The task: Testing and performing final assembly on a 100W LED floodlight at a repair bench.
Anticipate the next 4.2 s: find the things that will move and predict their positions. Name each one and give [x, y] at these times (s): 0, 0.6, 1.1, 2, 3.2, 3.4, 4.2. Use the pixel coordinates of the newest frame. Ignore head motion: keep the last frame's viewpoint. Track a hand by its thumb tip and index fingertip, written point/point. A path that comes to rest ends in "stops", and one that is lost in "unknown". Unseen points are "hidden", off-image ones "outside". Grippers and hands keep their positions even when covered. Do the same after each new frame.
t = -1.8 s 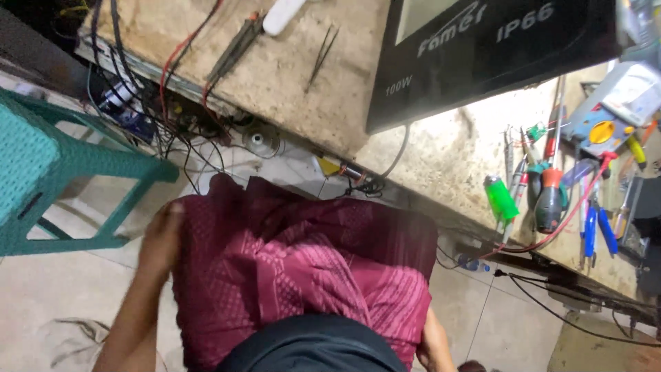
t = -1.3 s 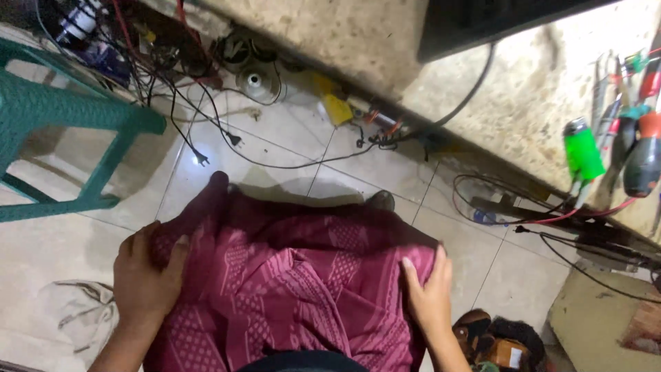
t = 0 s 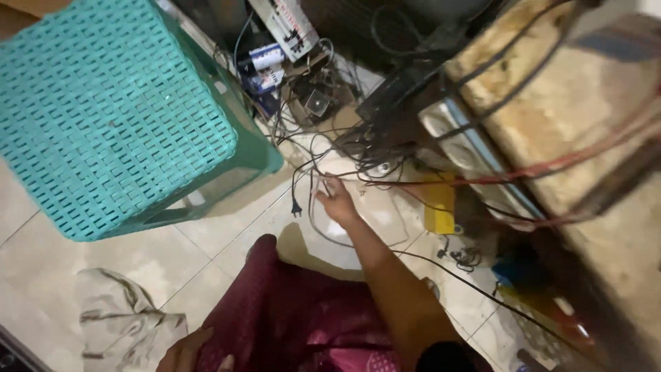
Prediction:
black floodlight power cord with plug: [405, 253] outside outside outside outside outside outside
left hand: [231, 357]/[210, 332] [234, 344]/[217, 319] [239, 370]/[222, 338] [241, 352]/[224, 327] [245, 366]/[229, 351] [253, 361]/[237, 345] [272, 336]/[254, 314]
right hand: [317, 191]/[323, 176] [484, 141]/[515, 119] [592, 368]/outside [441, 212]/[445, 197] [526, 332]/[493, 319] outside [440, 224]/[404, 227]

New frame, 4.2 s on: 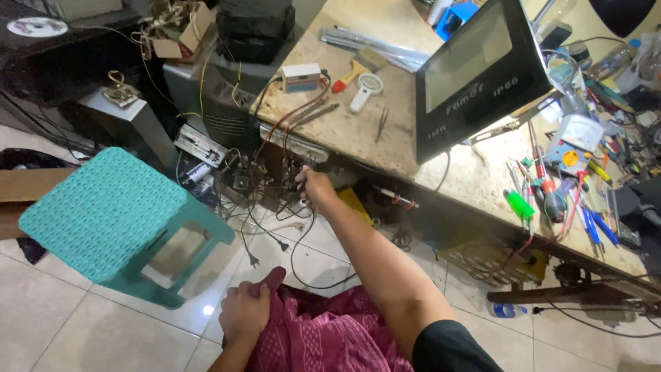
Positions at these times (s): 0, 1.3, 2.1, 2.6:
black floodlight power cord with plug: [310, 286] [301, 283] [352, 290] [352, 290]
left hand: [265, 288]/[251, 291] [250, 295]/[241, 301] [241, 285]/[228, 291] [251, 289]/[238, 294]
right hand: [309, 168]/[297, 182] [306, 171]/[302, 185] [377, 255]/[379, 254] [406, 278]/[405, 282]

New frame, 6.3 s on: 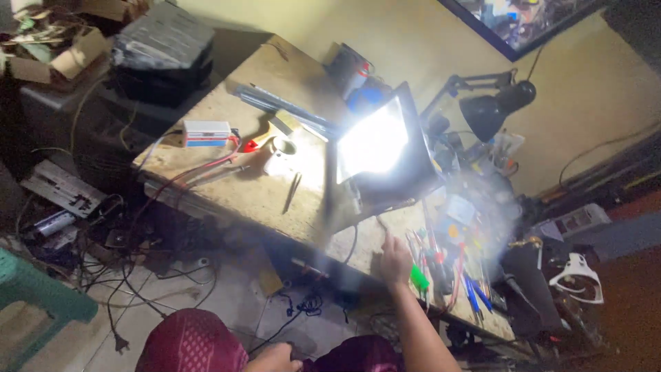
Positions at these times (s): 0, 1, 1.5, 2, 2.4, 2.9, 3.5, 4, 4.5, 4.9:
left hand: [295, 356]/[290, 351] [238, 356]/[236, 352] [241, 345]/[238, 343] [239, 350]/[237, 346] [238, 350]/[232, 348] [259, 312]/[260, 307] [393, 120]/[397, 129] [387, 130]/[387, 122] [388, 122]/[380, 109] [383, 139]/[391, 123]
right hand: [389, 235]/[385, 247] [393, 241]/[390, 252] [379, 253]/[390, 236] [391, 241]/[387, 254] stops

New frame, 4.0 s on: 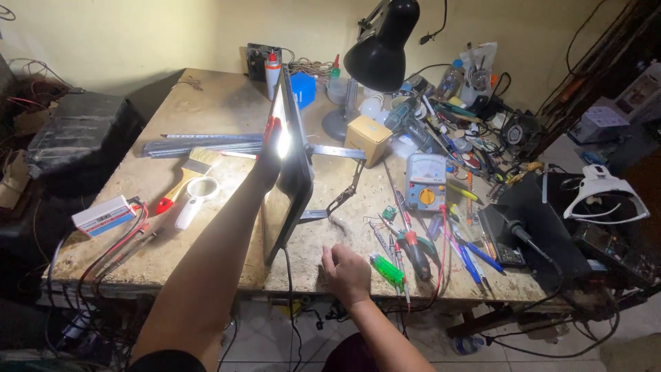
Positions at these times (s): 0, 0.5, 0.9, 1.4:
left hand: [278, 131]/[282, 119] [270, 124]/[263, 112] [281, 140]/[280, 120] [279, 133]/[275, 115]

